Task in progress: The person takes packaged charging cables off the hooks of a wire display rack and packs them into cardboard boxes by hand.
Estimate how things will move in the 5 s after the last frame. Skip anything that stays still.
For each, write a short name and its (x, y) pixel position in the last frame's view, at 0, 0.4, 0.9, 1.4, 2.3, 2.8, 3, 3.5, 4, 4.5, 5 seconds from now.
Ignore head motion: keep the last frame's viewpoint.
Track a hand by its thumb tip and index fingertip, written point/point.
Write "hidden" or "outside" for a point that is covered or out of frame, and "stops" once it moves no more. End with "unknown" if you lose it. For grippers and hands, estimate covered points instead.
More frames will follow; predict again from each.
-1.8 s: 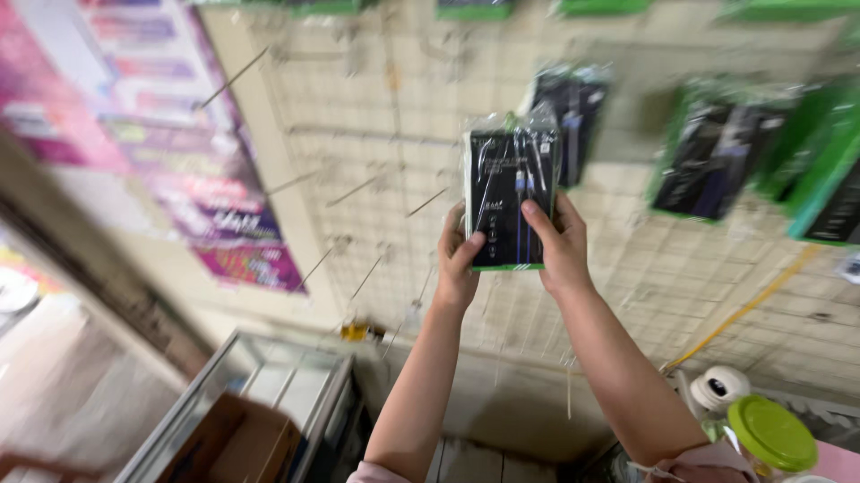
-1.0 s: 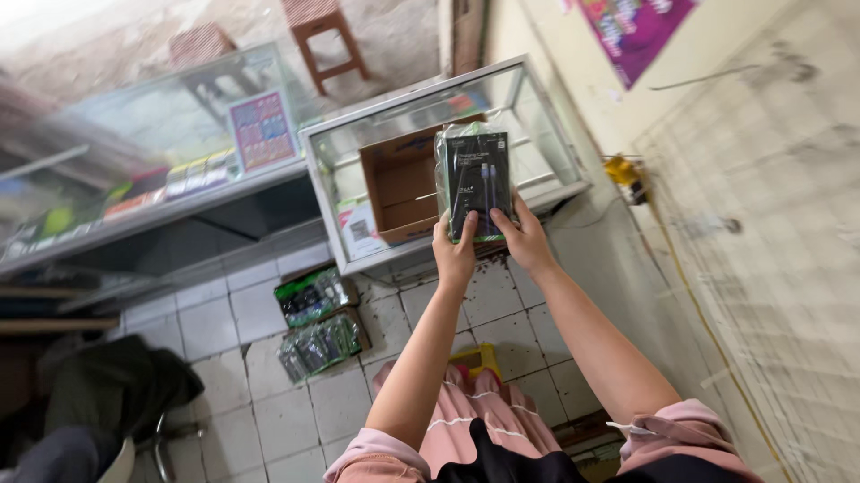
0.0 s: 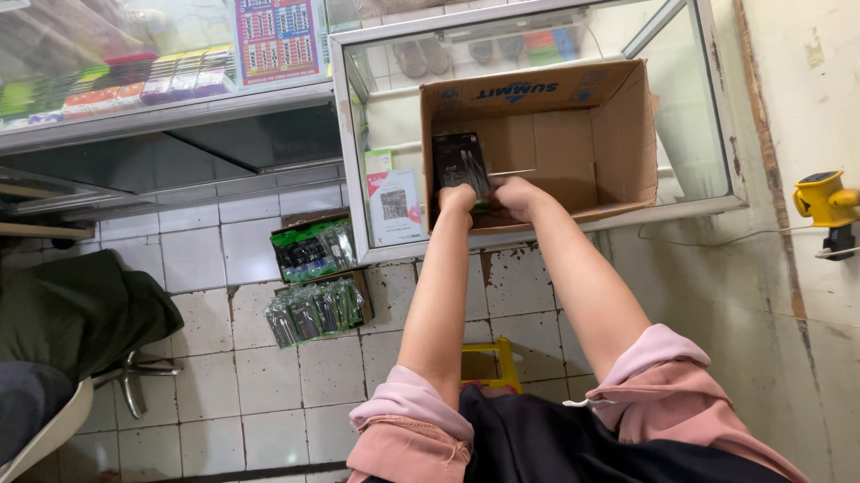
black-green cable packs in plastic: (461, 166) (455, 185) stops
left hand: (466, 191)/(456, 193) (500, 167)/(469, 159) unknown
right hand: (488, 196)/(476, 188) (518, 174)/(510, 168) unknown

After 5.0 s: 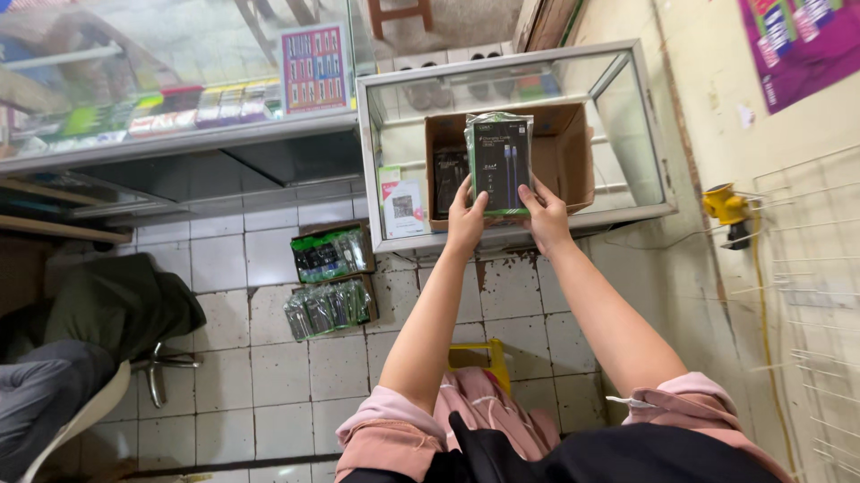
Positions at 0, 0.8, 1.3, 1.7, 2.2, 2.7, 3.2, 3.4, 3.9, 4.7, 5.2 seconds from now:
black-green cable packs in plastic: (500, 164) (491, 186) stops
left hand: (483, 194)/(474, 174) (479, 208)/(472, 201) (501, 188)/(488, 174) (685, 183)/(682, 139) unknown
right hand: (523, 186)/(521, 169) (504, 204)/(504, 204) (523, 192)/(526, 177) (697, 212)/(715, 188) unknown

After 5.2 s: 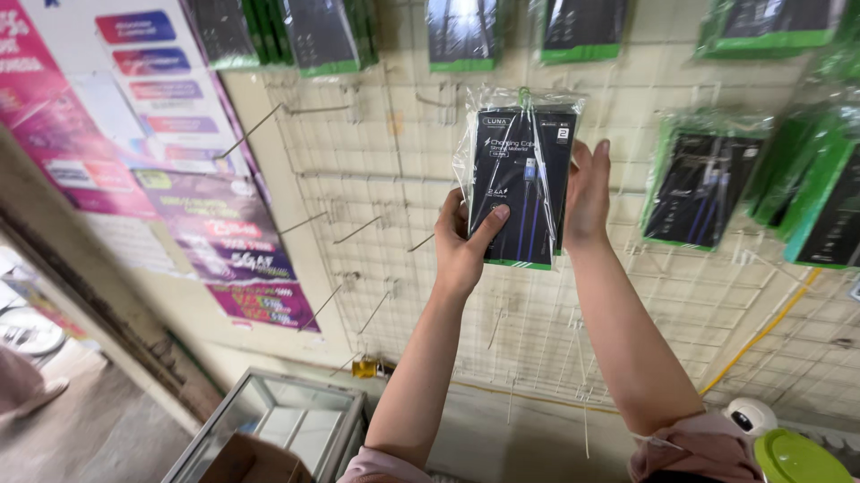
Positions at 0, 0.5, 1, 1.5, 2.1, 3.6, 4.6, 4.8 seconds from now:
black-green cable packs in plastic: (521, 185) (334, 278) (238, 439) outside outside hidden hidden hidden
black-green cable packs in plastic: (701, 185) (701, 185) (701, 185) (701, 185) (701, 185) (701, 185) (745, 197) (754, 199)
left hand: (504, 207)/(489, 189) (335, 304)/(320, 296) (254, 469)/(237, 463) outside outside (682, 274)/(687, 244) (700, 212)/(725, 202) (694, 212)/(728, 202)
right hand: (606, 146)/(552, 137) (365, 313)/(364, 288) (264, 447)/(269, 427) (272, 481)/(272, 470) outside/(289, 475) (766, 302)/(781, 272) (803, 235)/(812, 204) (820, 239)/(826, 205)

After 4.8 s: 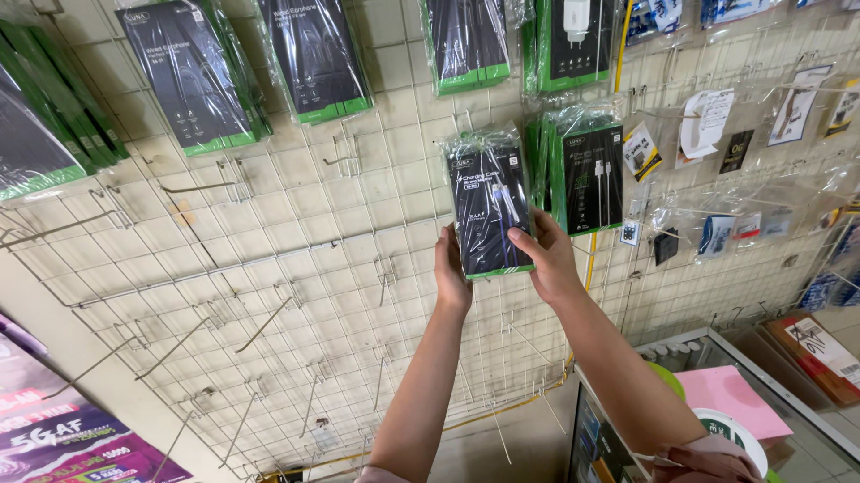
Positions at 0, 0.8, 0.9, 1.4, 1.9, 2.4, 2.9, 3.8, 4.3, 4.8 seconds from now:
black-green cable packs in plastic: (490, 207) (504, 209) (503, 209) (512, 206) (500, 204) (492, 200) (465, 208) outside outside outside
left hand: (442, 231)/(467, 216) (451, 222)/(466, 207) (448, 220)/(466, 206) (452, 207)/(489, 195) (461, 203)/(491, 190) (442, 190)/(485, 174) (388, 209)/(448, 184) outside outside outside
right hand: (514, 233)/(517, 205) (535, 232)/(530, 211) (534, 232)/(530, 212) (545, 229)/(536, 207) (523, 223)/(525, 189) (501, 210)/(506, 154) (475, 214)/(469, 170) outside outside outside

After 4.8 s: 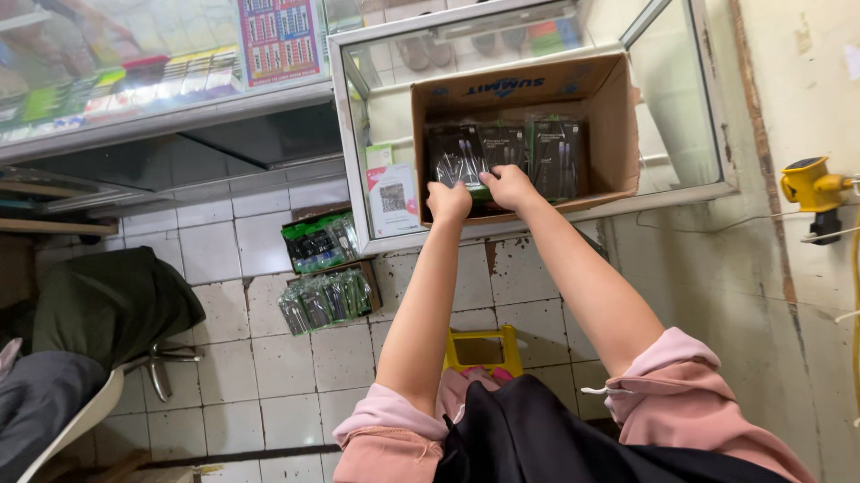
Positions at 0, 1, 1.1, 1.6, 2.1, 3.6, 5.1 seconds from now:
black-green cable packs in plastic: (456, 161) (472, 195) stops
left hand: (461, 184)/(439, 187) (544, 176)/(528, 146) (619, 203)/(612, 158) unknown
right hand: (482, 176)/(486, 183) (556, 169)/(561, 134) (683, 205)/(702, 156) unknown

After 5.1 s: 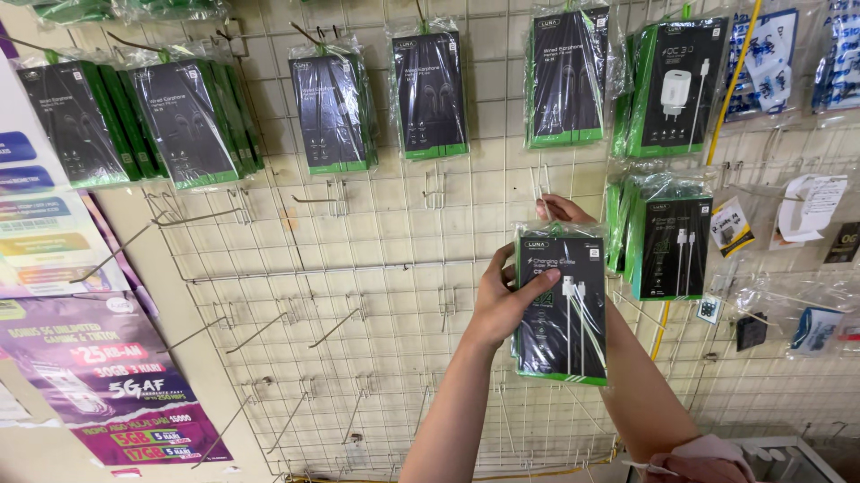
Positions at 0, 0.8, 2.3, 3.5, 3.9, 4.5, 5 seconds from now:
black-green white-cable packs in plastic: (560, 306) (565, 296) (549, 304) outside outside outside outside
left hand: (553, 275)/(520, 244) (561, 266)/(517, 231) (541, 273)/(500, 236) outside outside outside outside
right hand: (539, 213)/(542, 192) (542, 222)/(541, 198) (557, 226)/(530, 208) outside outside outside outside

